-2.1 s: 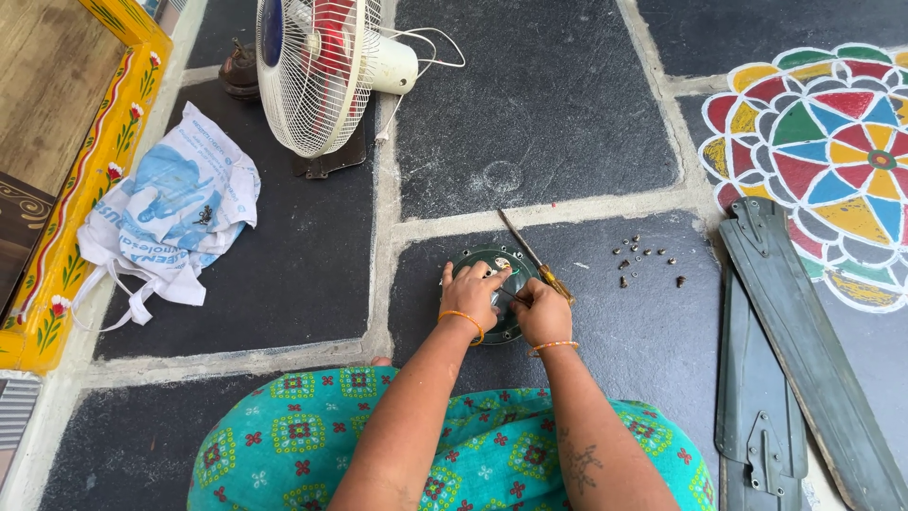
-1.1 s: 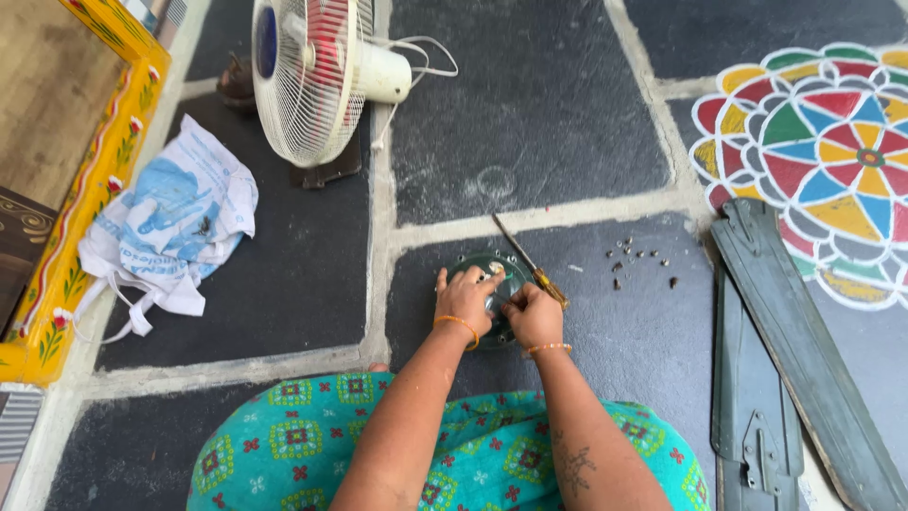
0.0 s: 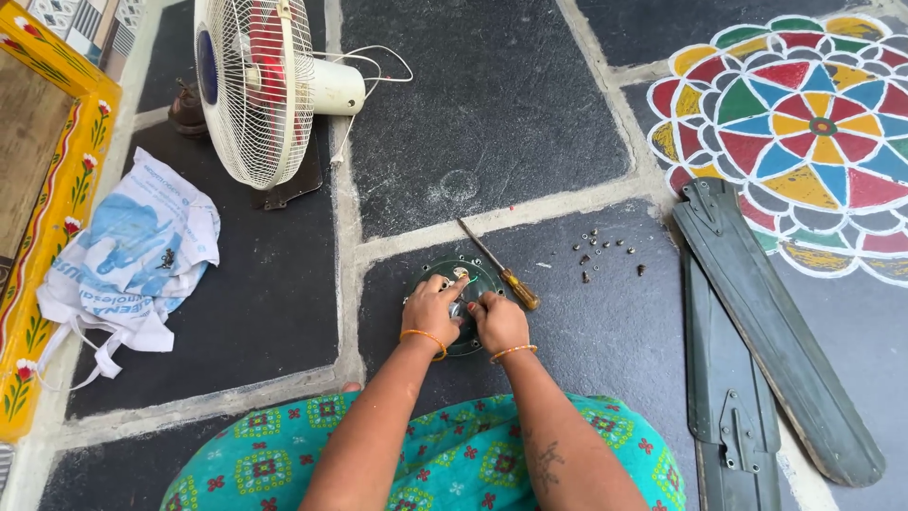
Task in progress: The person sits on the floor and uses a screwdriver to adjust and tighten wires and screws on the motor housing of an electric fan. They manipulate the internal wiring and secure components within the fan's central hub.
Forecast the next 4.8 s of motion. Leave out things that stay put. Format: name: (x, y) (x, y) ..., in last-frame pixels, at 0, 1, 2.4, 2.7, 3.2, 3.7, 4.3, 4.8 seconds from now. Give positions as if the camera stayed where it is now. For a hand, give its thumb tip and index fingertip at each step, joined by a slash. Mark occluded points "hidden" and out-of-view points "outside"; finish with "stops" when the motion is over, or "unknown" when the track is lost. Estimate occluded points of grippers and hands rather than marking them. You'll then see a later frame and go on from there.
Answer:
round dark green fan motor housing: (455, 307) (462, 306) (462, 305) (458, 309) (462, 302) (477, 300) stops
small thin brown-handled screwdriver: (475, 304) (478, 306) (478, 307) (478, 309) (486, 311) (553, 330) (569, 381) (607, 435)
left hand: (457, 322)/(467, 279) (458, 323)/(470, 280) (454, 324)/(472, 283) (455, 324)/(472, 290) (434, 354)/(437, 314) (392, 425)/(388, 378) (335, 489)/(334, 435) (298, 476)/(306, 461)
right hand: (471, 305)/(479, 311) (475, 312)/(483, 311) (473, 304)/(475, 313) (470, 305)/(473, 315) (474, 317)/(482, 316) (556, 340)/(554, 330) (572, 392)/(565, 370) (614, 452)/(602, 421)

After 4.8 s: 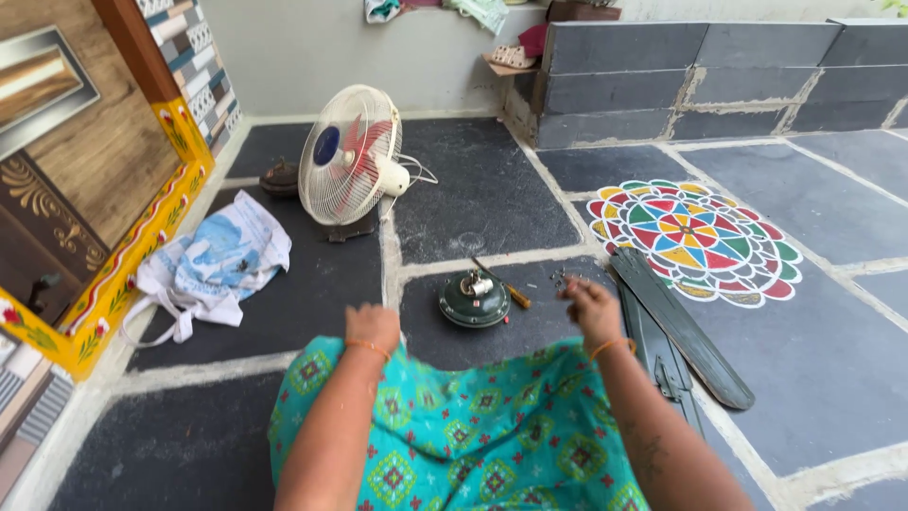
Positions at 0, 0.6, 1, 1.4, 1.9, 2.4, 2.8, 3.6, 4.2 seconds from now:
small thin brown-handled screwdriver: (567, 281) (572, 181) (529, 223) (505, 257) (492, 266) (489, 268) (490, 271) stops
left hand: (385, 324)/(386, 324) (374, 288)/(366, 288) (417, 376)/(422, 369) (428, 350)/(419, 346) (480, 269)/(470, 251) (475, 273)/(473, 255) stops
right hand: (571, 285)/(565, 278) (582, 191)/(572, 185) (530, 231)/(526, 225) (503, 269)/(506, 253) (492, 268)/(492, 266) (490, 270)/(488, 267) (492, 273)/(490, 269) (488, 276)/(487, 277) (488, 278)/(488, 278)

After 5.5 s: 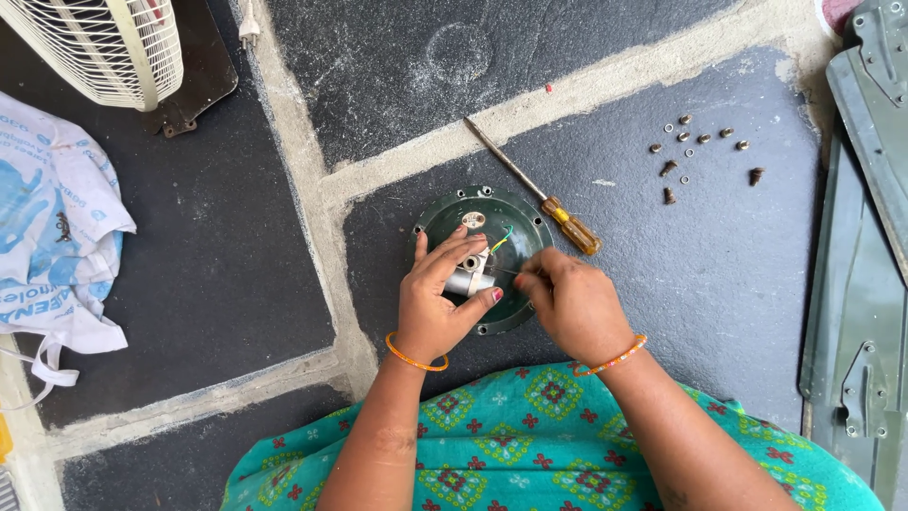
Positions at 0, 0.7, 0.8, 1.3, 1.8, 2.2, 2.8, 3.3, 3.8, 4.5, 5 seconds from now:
round dark green fan motor housing: (482, 261) (485, 263) (485, 264) (485, 262) (484, 263) (484, 262) (485, 260) (496, 267) (503, 263) (497, 254) (489, 253)
small thin brown-handled screwdriver: (525, 274) (529, 274) (529, 274) (522, 277) (521, 278) (521, 278) hidden hidden (640, 243) stops
left hand: (497, 293)/(485, 246) (502, 295)/(488, 250) (503, 296)/(488, 249) (503, 294)/(490, 250) (504, 297)/(492, 249) (503, 295)/(494, 248) (502, 293)/(494, 245) (512, 297)/(506, 249) (474, 279)/(443, 206) (406, 225)/(411, 206) (399, 225)/(405, 211)
right hand: (522, 284)/(535, 273) (522, 279)/(535, 273) (522, 279)/(535, 272) (516, 279)/(533, 275) (515, 281)/(531, 277) (518, 279)/(531, 287) (567, 242)/(565, 247) (641, 227)/(655, 225) (583, 248)/(604, 268) (561, 245)/(582, 275) (552, 252)/(569, 267)

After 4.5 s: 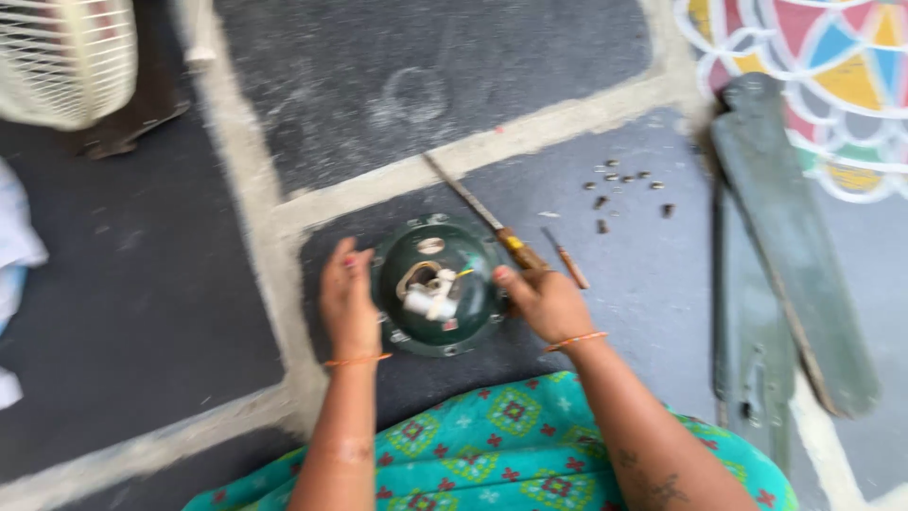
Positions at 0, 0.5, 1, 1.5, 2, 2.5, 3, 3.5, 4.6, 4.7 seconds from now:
small dark metal bolt: (602, 226) (602, 226) (605, 238) (607, 246) (603, 248) (600, 250) (582, 241) (449, 304) (461, 301) (462, 300)
left hand: (348, 260)/(347, 243) (340, 261)/(339, 248) (355, 258)/(343, 240) (372, 261)/(354, 238) (389, 262)/(358, 239) (399, 262)/(363, 240) (431, 281)/(406, 256) (497, 317)/(491, 292) (494, 306)/(487, 289) (493, 305)/(489, 289)
right hand: (497, 273)/(512, 302) (490, 280)/(500, 295) (587, 251)/(623, 213) (605, 252)/(621, 224) (606, 252)/(610, 247) (608, 258)/(613, 244) (586, 242)/(588, 233) (512, 299)/(505, 265) (512, 298)/(511, 279) (510, 296)/(508, 271)

